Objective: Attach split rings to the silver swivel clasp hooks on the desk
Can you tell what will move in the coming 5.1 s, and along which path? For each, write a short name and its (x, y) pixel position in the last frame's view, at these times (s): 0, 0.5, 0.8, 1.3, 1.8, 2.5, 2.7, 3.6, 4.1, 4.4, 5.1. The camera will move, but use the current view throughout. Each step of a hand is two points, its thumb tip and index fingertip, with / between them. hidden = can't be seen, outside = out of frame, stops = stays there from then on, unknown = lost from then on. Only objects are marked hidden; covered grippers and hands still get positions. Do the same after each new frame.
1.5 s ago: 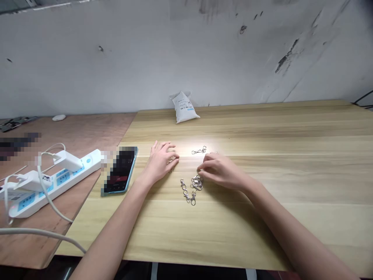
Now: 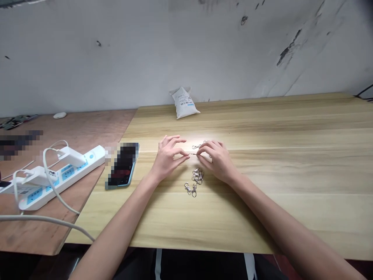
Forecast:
silver swivel clasp: (195, 154) (194, 155) (193, 157) (194, 158) (194, 154) (193, 154) (192, 156) (200, 148) (200, 148) hidden hidden
silver swivel clasp: hidden hidden hidden hidden hidden hidden hidden (195, 171) (196, 159) (194, 152) (195, 157)
small metal split ring: hidden hidden hidden hidden hidden hidden hidden (180, 163) (189, 152) (188, 152) (186, 156)
left hand: (189, 156)/(187, 157) (189, 156)/(187, 157) (190, 157)/(187, 158) (190, 159)/(189, 161) (192, 153)/(192, 154) (191, 155)/(190, 157) (180, 148)/(179, 150) (171, 151)/(171, 153) (184, 154)/(191, 154) (184, 154)/(190, 155) (186, 156)/(188, 157)
right hand: (200, 154)/(198, 156) (200, 155)/(198, 157) (197, 156)/(196, 159) (199, 157)/(198, 160) (196, 155)/(193, 155) (197, 157)/(193, 157) (196, 156)/(193, 157) (196, 166)/(197, 171) (198, 157)/(195, 161) (200, 156)/(197, 155) (199, 155)/(199, 160)

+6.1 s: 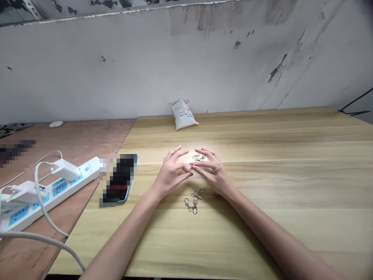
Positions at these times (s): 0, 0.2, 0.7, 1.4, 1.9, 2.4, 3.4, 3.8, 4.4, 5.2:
silver swivel clasp: (191, 169) (193, 170) (194, 173) (196, 176) (192, 174) (192, 168) stops
small metal split ring: (190, 170) (192, 170) (193, 173) (194, 176) hidden hidden hidden hidden hidden hidden
small metal split ring: hidden hidden hidden hidden hidden (182, 175) (184, 172) (184, 171) (192, 170) (192, 173)
left hand: (191, 173)/(188, 175) (192, 171)/(189, 173) (193, 172)/(190, 174) (195, 175)/(190, 176) (191, 171)/(188, 177) (182, 164)/(186, 160) (184, 173)/(184, 170) (184, 172)/(184, 175) (191, 174)/(194, 172) (192, 174)/(193, 175)
right hand: (194, 166)/(190, 164) (195, 170)/(189, 164) (193, 171)/(187, 171) (192, 175)/(186, 174) (194, 175)/(194, 187) (200, 180)/(200, 184) (205, 190)/(206, 192) (204, 187)/(204, 188) (197, 172)/(194, 174) (199, 173)/(198, 179)

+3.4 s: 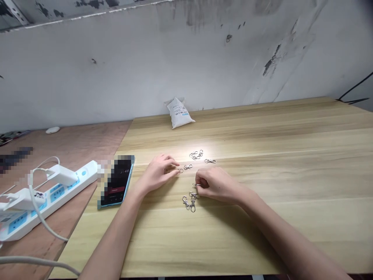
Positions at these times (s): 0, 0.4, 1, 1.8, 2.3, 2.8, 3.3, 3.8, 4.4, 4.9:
silver swivel clasp: (195, 187) (195, 184) (194, 180) (194, 180) (194, 180) (192, 181) (191, 168) (188, 167) stops
small metal split ring: (181, 171) (181, 170) (188, 168) (189, 171) (184, 166) (184, 166) (188, 170) stops
left hand: (180, 171)/(181, 169) (181, 171)/(181, 174) (187, 172)/(191, 171) (188, 172)/(189, 173) (185, 166)/(183, 166) (185, 167)/(184, 166) (189, 172)/(187, 173) (190, 173)/(188, 173) (192, 172)/(191, 171) (189, 169)/(187, 173)
right hand: (202, 188)/(204, 189) (201, 185)/(201, 186) (193, 170)/(191, 173) (196, 171)/(195, 177) (199, 173)/(197, 173) (199, 178)/(201, 184) (195, 169)/(195, 174) (191, 166)/(189, 167) (190, 173)/(192, 182) (191, 170)/(191, 178)

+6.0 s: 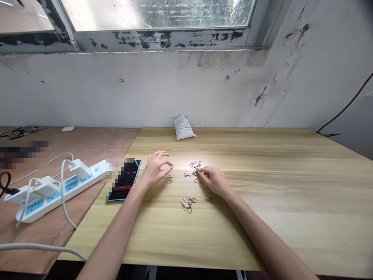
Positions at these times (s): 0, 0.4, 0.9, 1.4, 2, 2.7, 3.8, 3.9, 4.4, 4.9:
silver swivel clasp: (192, 200) (192, 200) (192, 200) (192, 200) (192, 200) (192, 200) (190, 197) (191, 197) (193, 181) (189, 182)
small metal split ring: (196, 181) (195, 180) (188, 183) (178, 189) (178, 189) (178, 189) (180, 189) (182, 188) (186, 180) (186, 181)
left hand: (170, 166)/(171, 168) (171, 178)/(170, 179) (175, 179)/(174, 180) (177, 182)/(177, 183) (128, 188)/(125, 180) (124, 201)/(116, 187) (180, 186)/(181, 189) (182, 186)/(181, 188) (186, 180)/(185, 182) (187, 180)/(190, 179)
right hand: (199, 172)/(196, 172) (198, 179)/(196, 181) (194, 182)/(192, 184) (194, 183)/(193, 186) (191, 187)/(190, 191) (192, 188)/(191, 190) (195, 197)/(192, 199) (197, 197)/(195, 199) (194, 183)/(194, 184) (191, 183)/(191, 185)

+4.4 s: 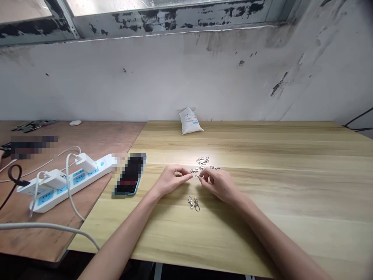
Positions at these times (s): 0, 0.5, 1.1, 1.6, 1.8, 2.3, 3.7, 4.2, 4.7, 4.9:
left hand: (193, 177)/(191, 179) (193, 177)/(196, 175) (192, 177)/(193, 177) (190, 174)/(191, 175) (190, 175)/(191, 176) (194, 177)/(194, 179) (192, 174)/(192, 174) (185, 172)/(187, 168) (180, 174)/(179, 176) (180, 179)/(179, 177)
right hand: (202, 180)/(201, 181) (198, 180)/(198, 182) (199, 178)/(198, 179) (200, 175)/(199, 177) (201, 175)/(200, 177) (200, 175)/(199, 176) (198, 175)/(195, 176) (202, 171)/(199, 174) (194, 196)/(197, 194) (189, 204)/(193, 199)

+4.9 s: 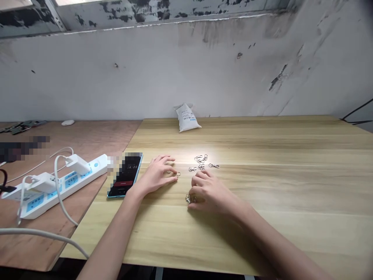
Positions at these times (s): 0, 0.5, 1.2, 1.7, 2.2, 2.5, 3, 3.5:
silver swivel clasp: (188, 199) (184, 195) (188, 189) (191, 171) (191, 173) (191, 175) (191, 173) (191, 172)
small metal split ring: (178, 174) (179, 175) (185, 170) (187, 172) (189, 173) (190, 175) (189, 173) (189, 171)
left hand: (178, 178)/(177, 176) (177, 175)/(177, 176) (182, 172)/(186, 173) (184, 172)/(185, 175) (190, 174)/(189, 175) (191, 174)/(191, 175) (190, 173)/(189, 172) (186, 171)/(187, 172)
right hand: (188, 204)/(191, 199) (188, 191)/(189, 195) (193, 190)/(193, 196) (195, 173)/(193, 174) (193, 174)/(190, 172) (190, 176)/(185, 175) (192, 175)/(187, 175) (197, 173)/(193, 178)

